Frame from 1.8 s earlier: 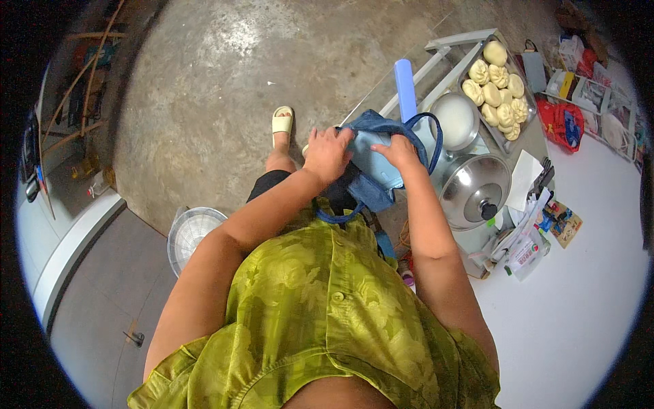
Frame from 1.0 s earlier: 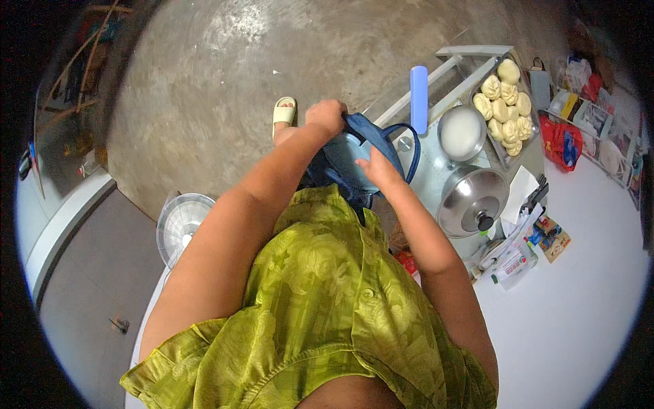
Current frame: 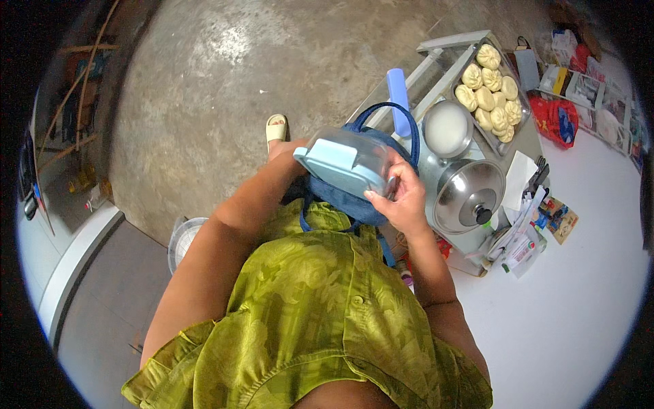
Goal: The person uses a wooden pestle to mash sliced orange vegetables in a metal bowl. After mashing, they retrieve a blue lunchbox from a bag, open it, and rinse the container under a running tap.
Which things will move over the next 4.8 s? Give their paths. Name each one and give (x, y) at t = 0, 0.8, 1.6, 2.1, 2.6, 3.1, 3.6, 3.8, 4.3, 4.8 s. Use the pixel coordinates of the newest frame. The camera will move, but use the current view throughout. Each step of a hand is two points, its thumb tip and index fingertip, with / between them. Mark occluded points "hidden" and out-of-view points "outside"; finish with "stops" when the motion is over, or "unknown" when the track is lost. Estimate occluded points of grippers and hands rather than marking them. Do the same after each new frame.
blue fabric lunch bag: (358, 189) (372, 166) (361, 156) (361, 156) (361, 156) hidden hidden hidden hidden hidden
light blue lunchbox lid: (339, 172) (482, 180) (506, 213) (323, 132) (95, 103) (79, 39) hidden hidden hidden hidden
left hand: (339, 157)/(350, 139) (354, 137)/(351, 125) (324, 126)/(324, 129) (201, 134)/(293, 92) (64, 134)/(84, 100) (61, 62)/(72, 60) unknown
right hand: (369, 192)/(389, 178) (514, 211)/(510, 193) (526, 244)/(523, 222) (419, 131)/(394, 100) (116, 54)/(123, 55) unknown

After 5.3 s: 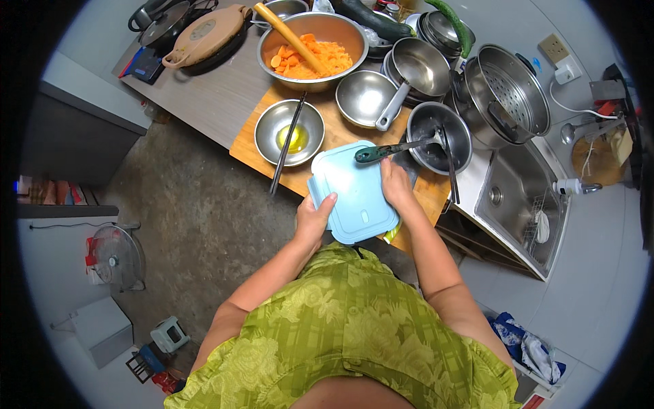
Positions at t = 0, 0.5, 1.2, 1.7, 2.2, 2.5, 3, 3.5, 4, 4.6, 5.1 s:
green-handled metal ladle: (403, 146) (403, 146) (404, 137) (411, 90) (416, 102) stops
left hand: (334, 195)/(333, 191) (337, 193)/(333, 186) (339, 190)/(336, 183) (333, 194)/(333, 191) (334, 201)/(325, 196) (332, 198)/(324, 192) (339, 201)/(337, 196) (330, 192)/(327, 185) (307, 163)/(314, 159) (330, 142)/(339, 158) (337, 160)/(336, 168)
right hand: (384, 158)/(382, 171) (385, 160)/(398, 170) (391, 141)/(403, 131) (415, 95)/(424, 92) (388, 207)/(413, 194) (383, 213)/(389, 212) (387, 216)/(387, 221) (387, 220)/(387, 227) (388, 220)/(387, 219) (390, 218)/(389, 216) (404, 225)/(412, 222)

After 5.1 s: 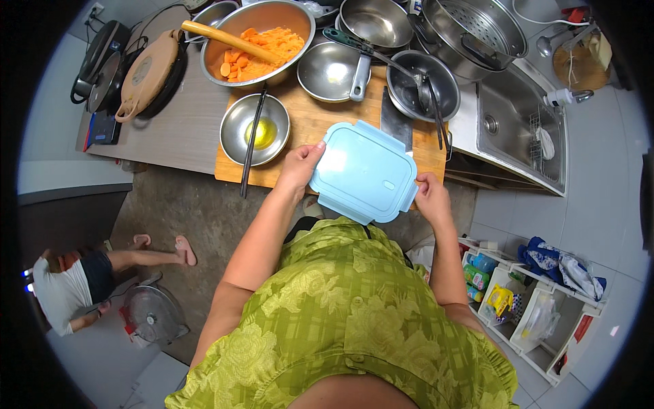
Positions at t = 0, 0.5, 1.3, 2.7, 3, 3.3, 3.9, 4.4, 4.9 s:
light blue lunchbox lid: (364, 172) (362, 173) (367, 168) (373, 35) (381, 40) (394, 48) stops
divided glass lunchbox container: hidden hidden hidden (363, 170) (362, 171) (363, 171) (373, 193) (489, 223) (519, 175)
yellow-handled cleaver: (398, 127) (411, 133) (415, 143) stops
left hand: (323, 143)/(325, 151) (324, 141)/(331, 150) (321, 141)/(310, 139) (319, 200)/(306, 184) (328, 185)/(318, 177) (333, 184)/(320, 172) (328, 207)/(328, 187) (470, 230)/(463, 221) (508, 181)/(502, 172)
right hand: (412, 184)/(419, 178) (427, 179)/(437, 167) (413, 190)/(411, 185) (393, 62)/(401, 61) (397, 71)/(399, 62) (421, 159)/(429, 146) (401, 225)/(407, 199) (505, 252)/(503, 232) (536, 198)/(529, 188)

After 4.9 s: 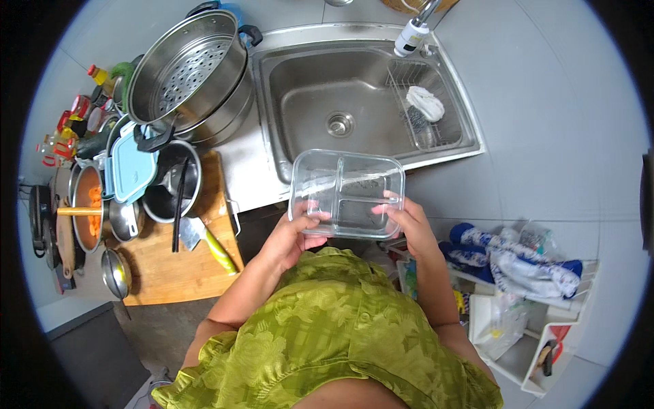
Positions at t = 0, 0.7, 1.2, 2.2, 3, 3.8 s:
divided glass lunchbox container: (346, 194) (352, 122) (365, 91) (383, 89) (402, 94) (376, 92)
faucet lever handle: (429, 49) (429, 49) (424, 55) (418, 59) stops
left hand: (315, 221)/(319, 204) (337, 153)/(328, 141) (360, 110)/(347, 111) (371, 109)/(366, 106) (382, 106)/(380, 104) (365, 111)/(361, 107)
right hand: (391, 208)/(384, 195) (425, 86)/(416, 94) (422, 61)/(418, 62) (413, 65)/(411, 65) stops

